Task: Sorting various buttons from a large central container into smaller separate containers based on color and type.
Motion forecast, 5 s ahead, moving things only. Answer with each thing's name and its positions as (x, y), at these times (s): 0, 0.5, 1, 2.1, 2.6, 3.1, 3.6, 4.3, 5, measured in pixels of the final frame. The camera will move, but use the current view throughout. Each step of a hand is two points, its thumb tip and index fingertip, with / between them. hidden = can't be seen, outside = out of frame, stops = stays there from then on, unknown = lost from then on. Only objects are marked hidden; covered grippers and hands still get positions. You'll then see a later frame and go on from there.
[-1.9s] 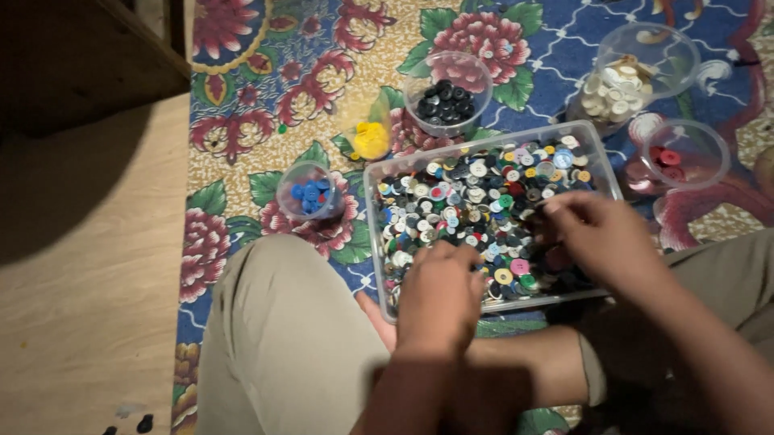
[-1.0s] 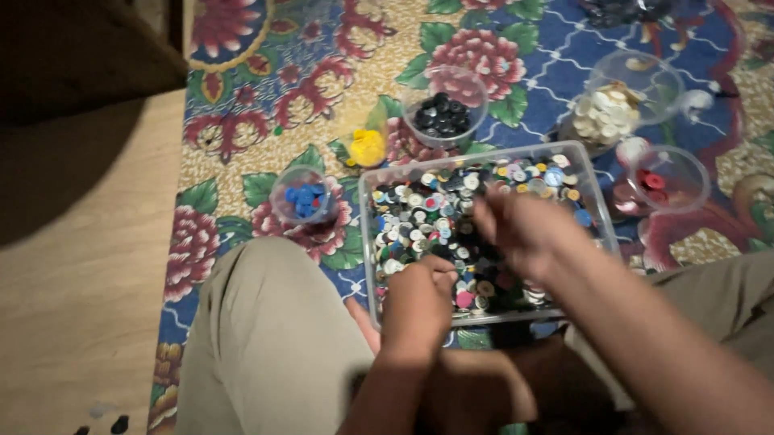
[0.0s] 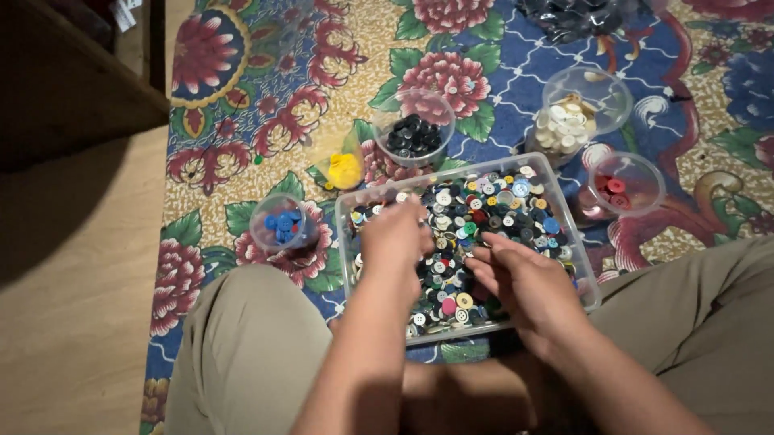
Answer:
black button: hidden hidden (378, 260) (392, 278) (395, 280) (404, 296) hidden hidden hidden
black button: hidden hidden hidden (452, 319) (489, 301) (431, 178) hidden hidden hidden
left hand: (411, 196)/(422, 208) (445, 299)/(417, 265) (388, 273)/(389, 258) (397, 287)/(402, 271) (407, 291)/(401, 281) (419, 294)/(417, 283) (423, 209)/(428, 213) (437, 310)/(419, 284) (406, 324)/(384, 299)
right hand: (498, 249)/(489, 235) (483, 287)/(456, 281) (495, 301)/(458, 296) (464, 332)/(462, 324) (498, 305)/(497, 296) (457, 183)/(444, 180) (490, 276)/(487, 251) (463, 294)/(458, 267) (450, 317)/(440, 306)

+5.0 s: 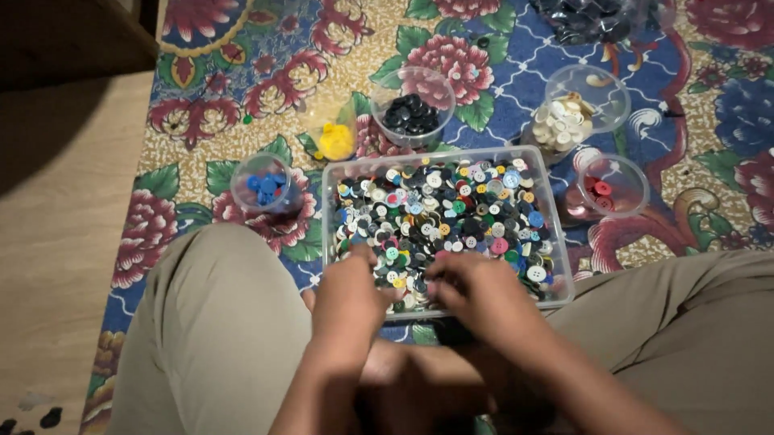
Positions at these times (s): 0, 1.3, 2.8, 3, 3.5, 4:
large white button: (536, 274) (536, 274) hidden (581, 111) hidden hidden
left hand: (393, 297)/(373, 271) (408, 299)/(409, 280) (469, 259)/(472, 275) (469, 263)/(467, 263) (465, 267)/(466, 270) (456, 281)/(455, 273)
right hand: (437, 292)/(428, 282) (450, 292)/(442, 285) (587, 141)/(577, 144) (605, 113)/(604, 116) (551, 177)/(548, 169) (512, 221)/(505, 192)

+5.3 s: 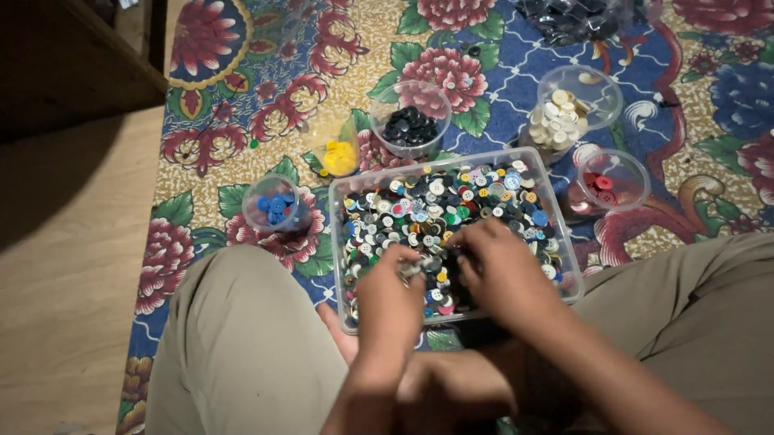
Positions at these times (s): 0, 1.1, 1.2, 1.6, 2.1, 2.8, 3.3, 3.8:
white button with blue center: hidden hidden hidden hidden hidden hidden (508, 270) (500, 245)
left hand: (418, 277)/(419, 259) (419, 270)/(395, 256) (421, 260)/(394, 248) (414, 276)/(394, 244) (443, 295)/(440, 264) (431, 295)/(438, 274) (436, 302)/(438, 278) (448, 296)/(450, 275)
right hand: (461, 265)/(455, 249) (434, 272)/(430, 253) (432, 266)/(426, 241) (532, 256)/(535, 263) (485, 279)/(472, 259) (499, 275)/(485, 261) (511, 284)/(518, 282) (510, 248)/(499, 251)

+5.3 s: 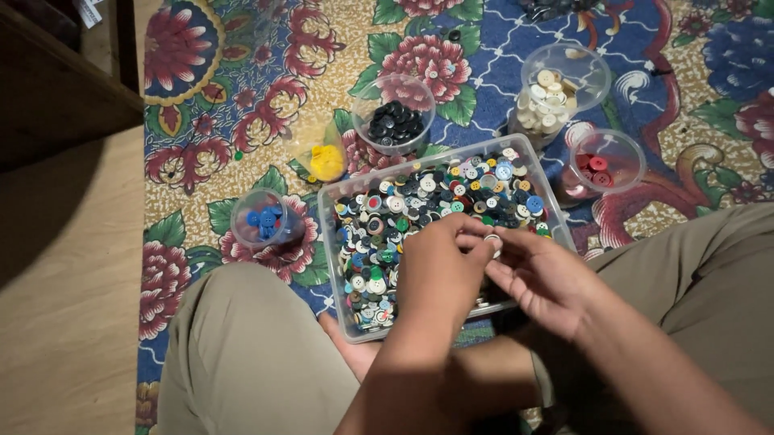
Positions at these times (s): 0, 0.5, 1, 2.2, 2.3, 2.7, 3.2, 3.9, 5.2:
white button with blue center: (492, 244) (532, 182) (544, 86) (544, 86) (544, 86) (544, 86) (544, 86) (544, 86) hidden
left hand: (490, 248)/(488, 237) (480, 239)/(485, 238) (447, 260)/(450, 249) (403, 292)/(399, 273) (398, 298)/(395, 279) (406, 295)/(399, 272) (417, 300)/(410, 274) (423, 302)/(418, 273) (455, 296)/(455, 269)
right hand: (497, 228)/(485, 233) (558, 181)/(536, 183) (554, 159)/(538, 147) (509, 269)/(475, 251) (525, 237)/(500, 214) (462, 261)/(427, 231) (490, 207)/(494, 186) (501, 231)/(501, 219) (583, 124)/(568, 125)

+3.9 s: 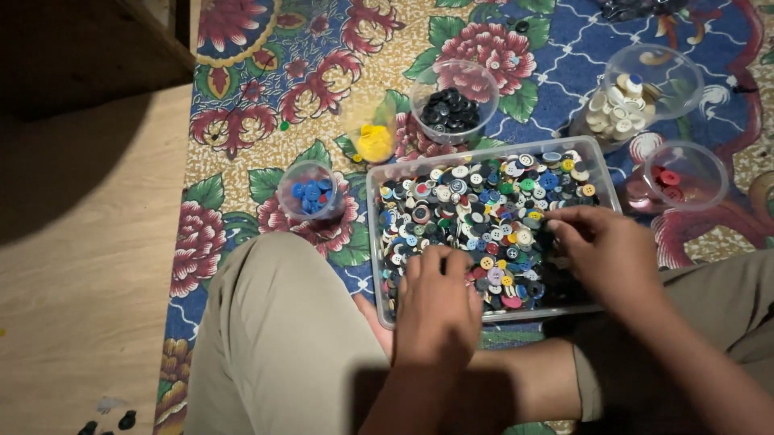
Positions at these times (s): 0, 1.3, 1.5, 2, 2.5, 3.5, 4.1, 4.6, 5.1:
cream white button: hidden hidden hidden hidden hidden hidden (534, 269) (534, 264) (572, 220)
left hand: (470, 293)/(467, 263) (503, 291)/(505, 264) (497, 291)/(499, 262) (469, 292)/(470, 250) (451, 307)/(446, 285) (470, 295)/(461, 259) (469, 292)/(469, 263) (481, 312)/(487, 284) (477, 303)/(481, 279)
right hand: (560, 230)/(559, 218) (679, 124)/(660, 124) (575, 209)/(570, 188) (549, 264)/(519, 241) (533, 276)/(489, 252) (575, 262)/(567, 236) (592, 239)/(572, 209) (543, 272)/(547, 266) (586, 230)/(579, 227)

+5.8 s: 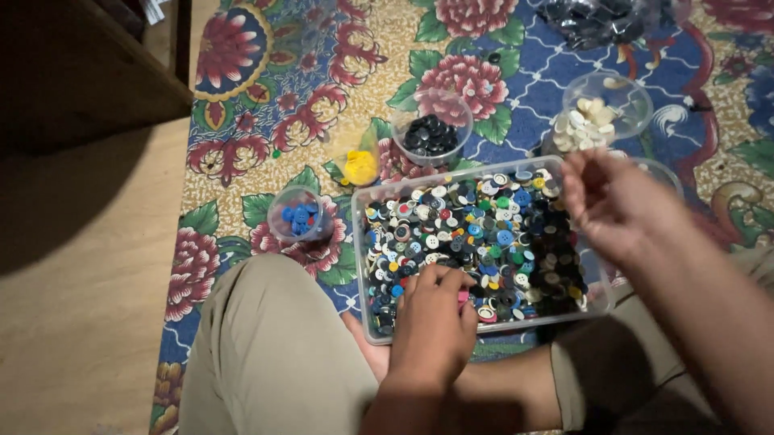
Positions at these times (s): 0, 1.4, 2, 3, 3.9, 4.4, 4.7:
small red button: hidden hidden hidden (510, 250) (486, 263) hidden hidden
left hand: (466, 308)/(467, 286) (443, 300)/(445, 271) (435, 319)/(447, 291) (452, 301)/(456, 277) (485, 269)/(479, 266) (476, 307)/(474, 276) (475, 306)/(473, 275)
right hand: (604, 150)/(583, 156) (532, 271)/(498, 254) (515, 287)/(485, 272) (518, 263)/(522, 248) (501, 271)/(486, 268) (660, 175)/(651, 181) (567, 225)/(551, 219)

